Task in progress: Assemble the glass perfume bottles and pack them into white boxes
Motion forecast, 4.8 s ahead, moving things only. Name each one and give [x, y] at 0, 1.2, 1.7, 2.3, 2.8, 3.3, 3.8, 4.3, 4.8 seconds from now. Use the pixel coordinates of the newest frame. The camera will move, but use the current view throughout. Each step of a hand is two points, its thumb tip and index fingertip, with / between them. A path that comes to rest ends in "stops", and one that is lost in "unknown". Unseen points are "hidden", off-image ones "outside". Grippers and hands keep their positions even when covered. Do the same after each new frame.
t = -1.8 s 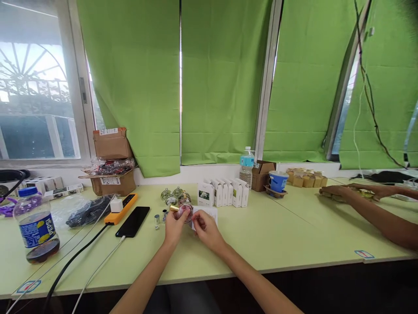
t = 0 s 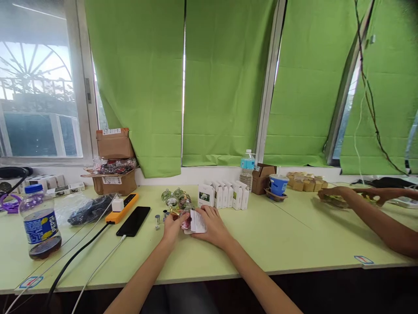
pink glass perfume bottle with gold cap: [185, 221] [185, 222] [183, 220] [185, 220] [186, 223] [188, 228] [188, 228] [188, 229] hidden
white perfume box with printed text: [197, 222] [197, 223] [197, 221] [199, 224] [199, 224] [200, 229] stops
left hand: [190, 215]/[186, 212] [192, 218]/[188, 216] [192, 218]/[186, 214] [193, 223]/[186, 212] [195, 224]/[192, 219] [197, 237]/[198, 226] [192, 237]/[192, 223] [188, 235]/[186, 226] [189, 245]/[193, 225]
right hand: [194, 236]/[195, 211] [191, 234]/[193, 211] [193, 232]/[194, 210] [192, 238]/[194, 214] [193, 239]/[195, 216] [196, 244]/[198, 224] [202, 223]/[202, 220] [203, 219]/[201, 221] [203, 220]/[201, 221]

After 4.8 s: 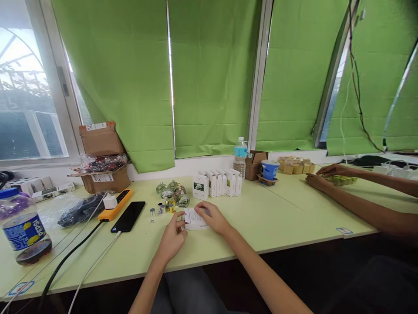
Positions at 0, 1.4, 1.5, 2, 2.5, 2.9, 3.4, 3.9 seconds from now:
white perfume box with printed text: [196, 219] [191, 211] [188, 214] [180, 226] [183, 229] [184, 226] [184, 229] [185, 237]
left hand: [185, 234]/[188, 215] [190, 228]/[180, 205] [188, 228]/[176, 205] [175, 220]/[175, 209] [176, 219]/[179, 215] [178, 219]/[179, 209] [181, 227]/[182, 219] [180, 227]/[183, 223]
right hand: [197, 209]/[195, 210] [184, 227]/[191, 200] [180, 231]/[190, 199] [181, 233]/[189, 205] [194, 216]/[193, 221] [192, 216]/[192, 208] [187, 224]/[188, 206] [189, 227]/[187, 220]

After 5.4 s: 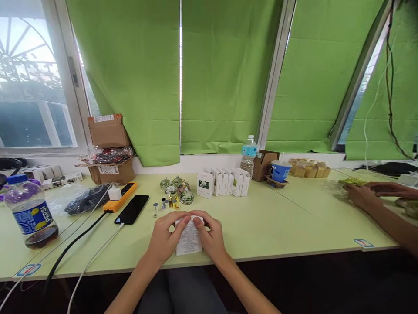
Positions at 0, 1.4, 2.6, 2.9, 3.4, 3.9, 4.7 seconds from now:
white perfume box with printed text: [189, 235] [235, 207] [252, 197] stops
left hand: [188, 221]/[193, 217] [186, 224]/[186, 207] [190, 233]/[195, 231] [191, 233]/[195, 232] [191, 233]/[195, 232] [191, 233]/[196, 232] [162, 214]/[165, 211]
right hand: [195, 219]/[189, 216] [237, 208]/[240, 196] [196, 192]/[192, 189] [199, 195]/[199, 193] [191, 203]/[193, 193] [190, 200]/[191, 194] [193, 203]/[195, 199]

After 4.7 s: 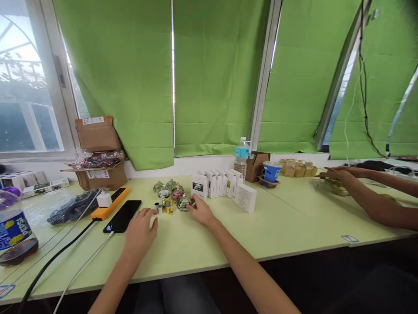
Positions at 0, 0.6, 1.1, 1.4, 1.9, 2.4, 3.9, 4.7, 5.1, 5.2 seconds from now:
round green glass perfume bottle: [185, 204] [180, 207] [177, 209] [172, 214] [170, 216] [171, 217] [169, 218] [164, 222] stops
small silver spray nozzle: [147, 221] [147, 221] [145, 223] [144, 224] [150, 220] [149, 221] [157, 214] [162, 211] stops
left hand: [155, 220]/[158, 216] [146, 223]/[149, 221] [144, 225]/[146, 225] [145, 224]/[147, 225] [158, 220]/[158, 220] [157, 222]/[157, 224] [160, 215]/[165, 212] [162, 214]/[167, 208] [163, 213]/[165, 207] [162, 213]/[164, 208]
right hand: [187, 206]/[189, 202] [182, 210]/[182, 203] [177, 212]/[177, 207] [174, 217]/[174, 211] [171, 222]/[171, 211] [171, 223]/[170, 207] [169, 223]/[171, 220] [164, 227]/[162, 219] stops

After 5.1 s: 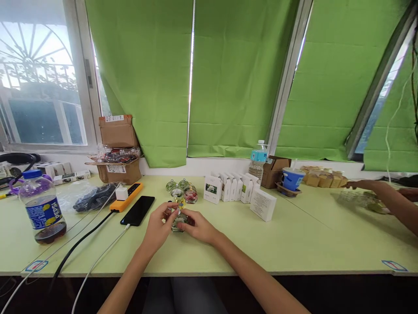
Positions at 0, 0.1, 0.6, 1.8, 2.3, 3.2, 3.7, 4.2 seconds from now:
left hand: [177, 212]/[179, 206] [177, 211]/[178, 207] [178, 212]/[182, 209] [178, 214]/[181, 211] [179, 213]/[181, 211] [169, 208]/[173, 202] [162, 218]/[168, 203] [163, 216]/[168, 206]
right hand: [178, 227]/[174, 217] [178, 227]/[174, 217] [177, 226]/[174, 217] [177, 226]/[174, 216] [177, 226]/[174, 217] [177, 226]/[177, 221] [183, 221]/[186, 220] [183, 221]/[186, 220]

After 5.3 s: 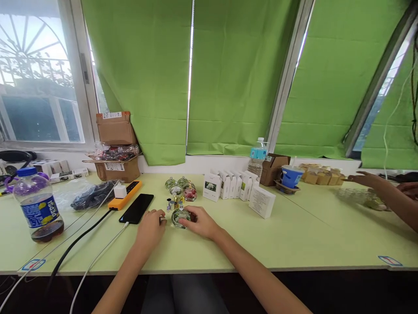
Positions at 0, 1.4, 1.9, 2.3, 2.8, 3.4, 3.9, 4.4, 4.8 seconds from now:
round green glass perfume bottle: [181, 217] [177, 224] [176, 225] [176, 225] [177, 225] [180, 225] [180, 225] [182, 226] [179, 222]
silver perfume cap: [161, 218] [177, 208] [176, 212] stops
white perfume box with green flower picture: [212, 187] [212, 187] [212, 187] [212, 187] [212, 187] [210, 186] [210, 185] [201, 187] [195, 190]
left hand: [163, 220]/[166, 218] [181, 208]/[177, 205] [177, 205]/[178, 204] [177, 206]/[181, 210] [179, 206]/[183, 213] [180, 205]/[184, 215] [182, 205]/[185, 214] [191, 216]/[187, 215] [185, 232]/[181, 221]
right hand: [180, 222]/[185, 221] [175, 230]/[177, 224] [175, 229]/[182, 227] [175, 230]/[181, 227] [189, 207]/[192, 217] [213, 181]/[217, 174] [213, 189]/[216, 178] [205, 194]/[203, 186] [198, 198]/[198, 195]

